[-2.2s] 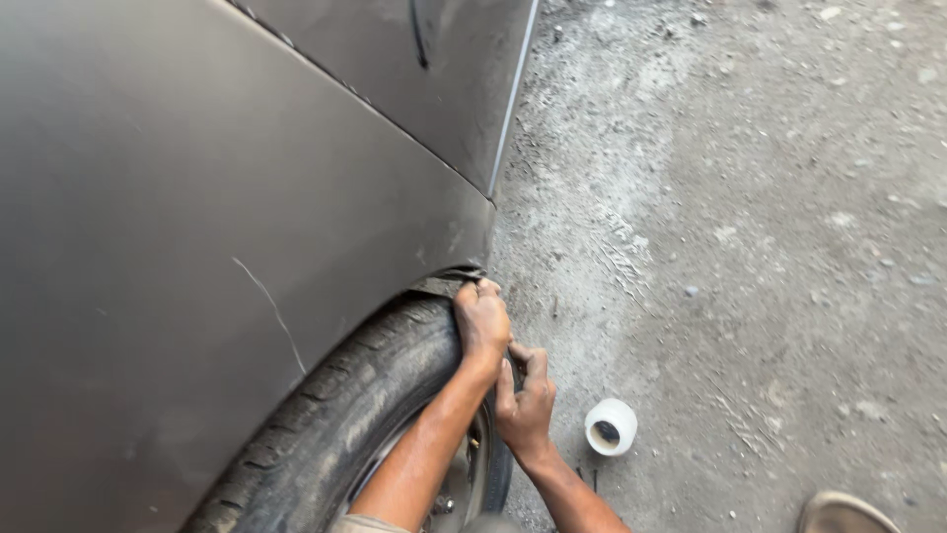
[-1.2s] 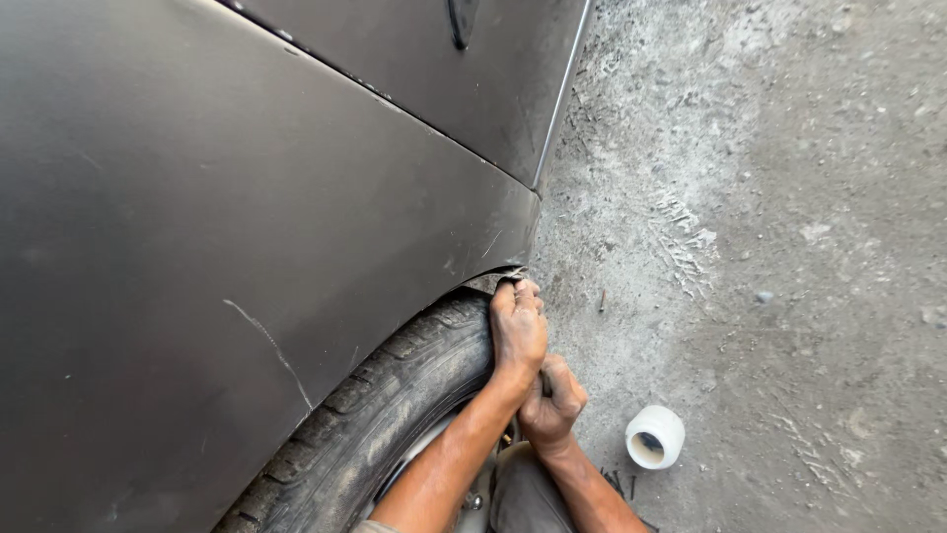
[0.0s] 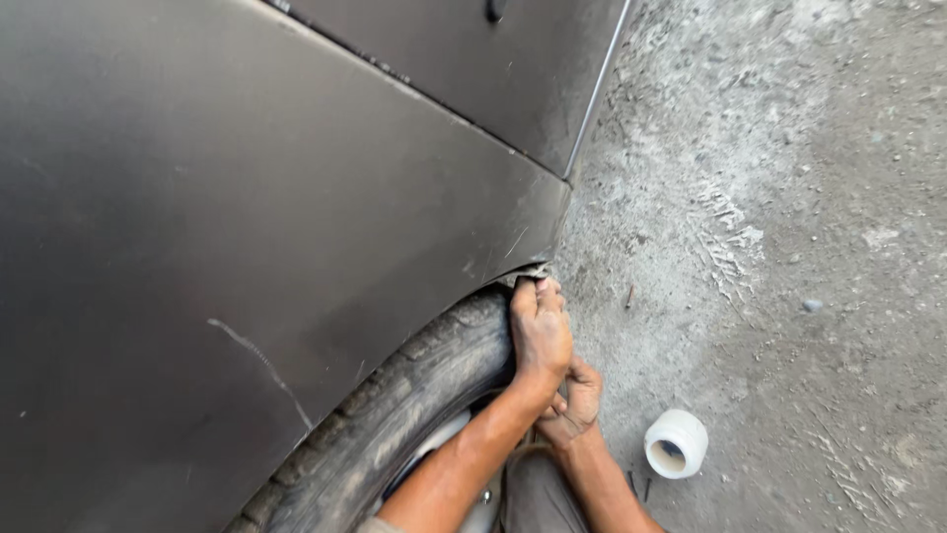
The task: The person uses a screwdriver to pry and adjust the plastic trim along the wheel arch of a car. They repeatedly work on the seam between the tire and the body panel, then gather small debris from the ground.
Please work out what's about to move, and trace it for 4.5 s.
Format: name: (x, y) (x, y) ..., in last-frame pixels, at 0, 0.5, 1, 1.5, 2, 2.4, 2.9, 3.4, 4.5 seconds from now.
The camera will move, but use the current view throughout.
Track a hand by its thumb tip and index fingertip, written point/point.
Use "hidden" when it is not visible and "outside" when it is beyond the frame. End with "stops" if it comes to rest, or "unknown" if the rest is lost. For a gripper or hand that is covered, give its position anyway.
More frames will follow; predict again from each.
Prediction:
right hand: (556, 349)/(550, 350) (564, 350)/(556, 350) (547, 367)/(556, 361) (550, 356)/(557, 348) (545, 353)/(541, 349) (536, 367)/(558, 358) (566, 344)/(551, 347) (559, 366)/(558, 368) (559, 376)/(562, 373)

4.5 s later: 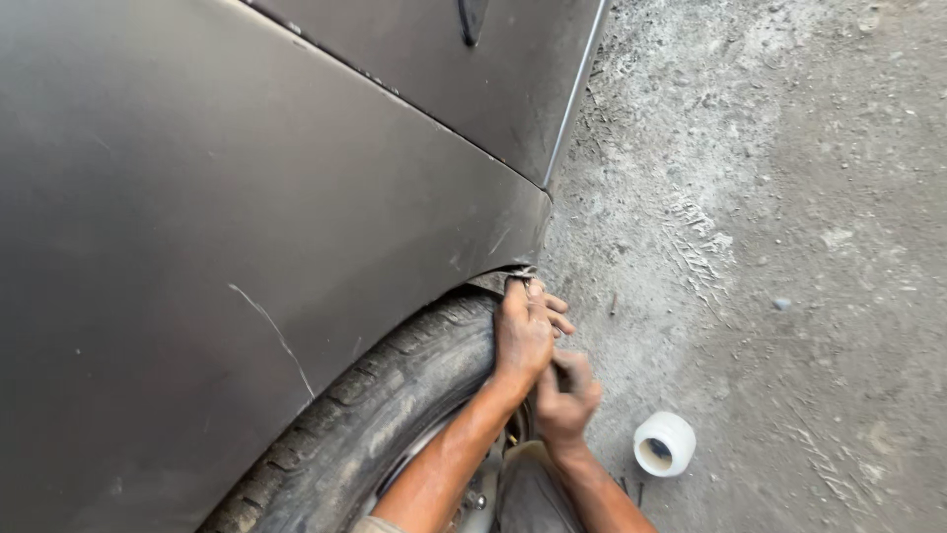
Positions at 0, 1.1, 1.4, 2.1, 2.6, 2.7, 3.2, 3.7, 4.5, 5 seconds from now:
screwdriver with dark handle: (552, 355) (547, 348) (544, 352) (538, 362) (544, 350) (543, 343) (554, 334) stops
left hand: (531, 279)/(543, 290) (533, 262)/(539, 273) (536, 268)/(542, 280) (523, 264)/(528, 280) (522, 264)/(532, 280) (524, 263)/(534, 281) (528, 265)/(547, 271) (526, 259)/(541, 269) (531, 266)/(542, 277) (528, 257)/(544, 265)
right hand: (543, 358)/(546, 355) (650, 468)/(643, 430) (619, 405)/(607, 356) (675, 410)/(662, 350) (546, 364)/(556, 341) (542, 351)/(551, 339) (547, 337)/(545, 344) (550, 340)/(547, 342) (548, 338)/(550, 329) (554, 340)/(554, 333)

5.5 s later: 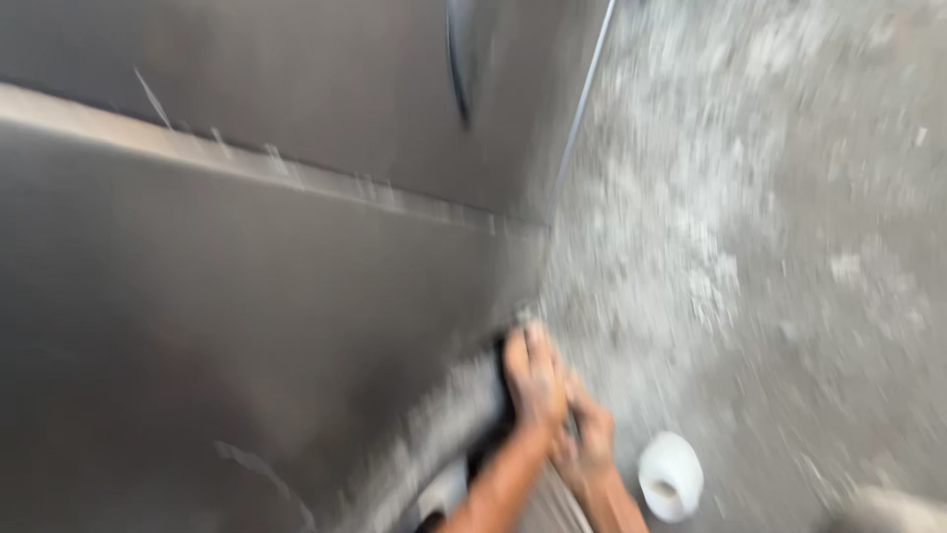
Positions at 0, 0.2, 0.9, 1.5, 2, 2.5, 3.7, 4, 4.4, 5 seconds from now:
screwdriver with dark handle: (564, 403) (561, 410) (556, 412) (552, 409) (551, 404) hidden (553, 391) (548, 385) (544, 390) (549, 395)
left hand: (532, 324)/(546, 340) (534, 334)/(546, 350) (523, 331)/(542, 346) (522, 332)/(541, 340) (524, 333)/(541, 343) (530, 335)/(547, 348) (542, 360)/(554, 350) (547, 356)/(566, 374) (537, 353)/(548, 384) (547, 353)/(555, 378)
right hand: (574, 402)/(554, 384) (571, 405)/(559, 406) (542, 396)/(539, 397) (546, 410)/(546, 410) (558, 397)/(545, 400) (562, 420)/(557, 424) (562, 415)/(558, 407) (565, 409)/(564, 403) (560, 408)/(553, 404) (568, 396)/(560, 399)

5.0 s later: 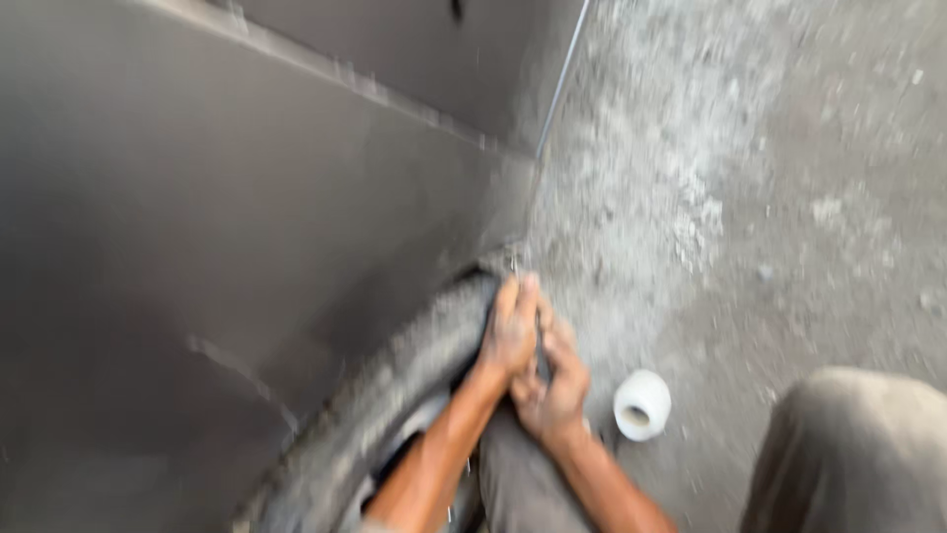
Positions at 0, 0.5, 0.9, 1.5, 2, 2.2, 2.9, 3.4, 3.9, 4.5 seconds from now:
screwdriver with dark handle: (533, 326) (535, 327) (544, 333) (537, 332) (545, 334) (539, 331) (538, 330) (530, 330) (523, 331) (507, 334)
left hand: (532, 282)/(539, 308) (531, 273)/(538, 301) (532, 270)/(545, 302) (527, 271)/(542, 305) (525, 271)/(532, 302) (523, 272)/(529, 300) (524, 267)/(529, 295) (530, 275)/(538, 289) (538, 308)/(550, 334) (519, 310)/(524, 351)
right hand: (552, 329)/(544, 331) (543, 354)/(542, 353) (555, 325)/(551, 321) (552, 338)/(548, 332) (550, 355)/(554, 349) (553, 337)/(548, 333) (550, 331)/(541, 328) (595, 337)/(574, 325) (592, 355)/(557, 324) (678, 458)/(673, 416)

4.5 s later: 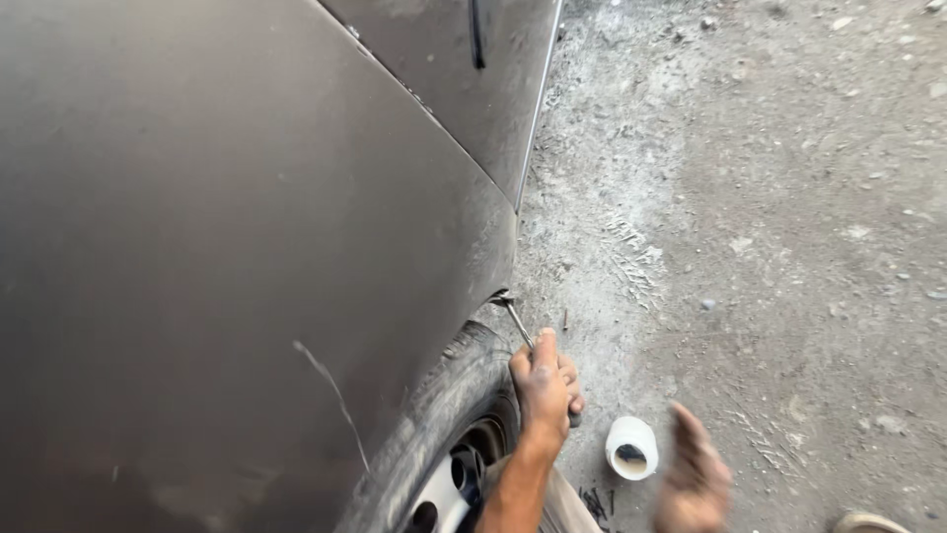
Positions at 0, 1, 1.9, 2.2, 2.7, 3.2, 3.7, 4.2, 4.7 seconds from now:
screwdriver with dark handle: (536, 355) (544, 346) (560, 355) (568, 351) (562, 347) (552, 348) (565, 350) (561, 347) (557, 344)
left hand: (544, 330)/(555, 369) (544, 311)/(554, 350) (548, 313)/(558, 334) (566, 325)/(576, 335) (546, 315)/(554, 311) (545, 322)/(560, 333) (554, 322)/(561, 323) (551, 317)/(558, 318) (549, 317)/(555, 312)
right hand: (706, 454)/(689, 417) (658, 364)/(634, 322) (576, 380)/(573, 341) (574, 372)/(574, 349) (572, 361)/(572, 341) (570, 369)/(560, 367) (576, 372)/(581, 359) (568, 364)/(572, 351) (568, 357)/(564, 346)

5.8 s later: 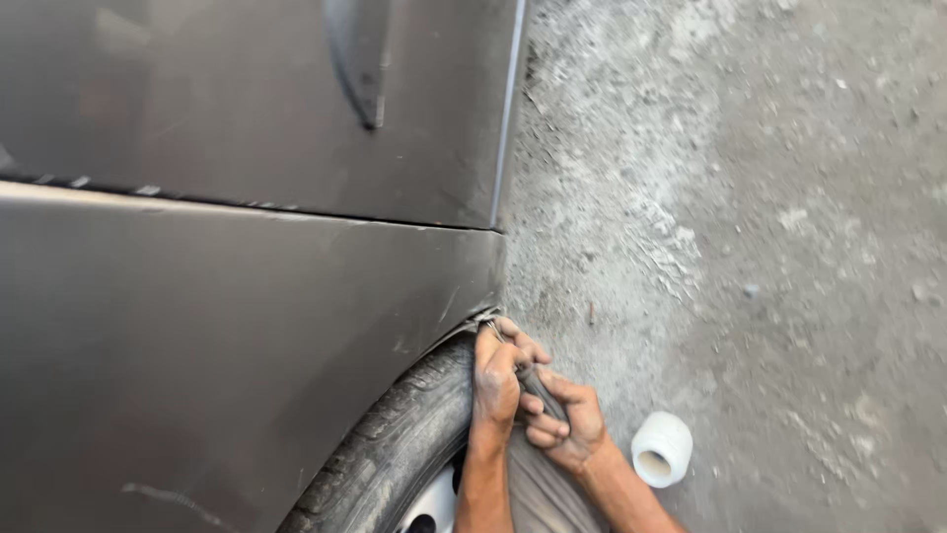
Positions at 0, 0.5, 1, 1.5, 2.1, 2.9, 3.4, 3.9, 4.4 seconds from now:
screwdriver with dark handle: (525, 373) (523, 367) (521, 369) (515, 370) (510, 387) (511, 382) (507, 379) (511, 388) (508, 388)
left hand: (514, 347)/(516, 334) (517, 355)/(516, 338) (512, 354)/(507, 333) (511, 351)/(508, 341) (507, 347)/(506, 329) (500, 332)/(516, 312) (507, 452)/(486, 398) (493, 455)/(490, 418) (483, 421)/(498, 395)
right hand: (540, 371)/(525, 371) (537, 380)/(535, 372) (530, 393)/(536, 385) (538, 378)/(532, 383) (528, 382)/(517, 397) (515, 400)/(523, 375) (520, 392)/(499, 374) (510, 392)/(490, 374) (508, 397)/(487, 381)

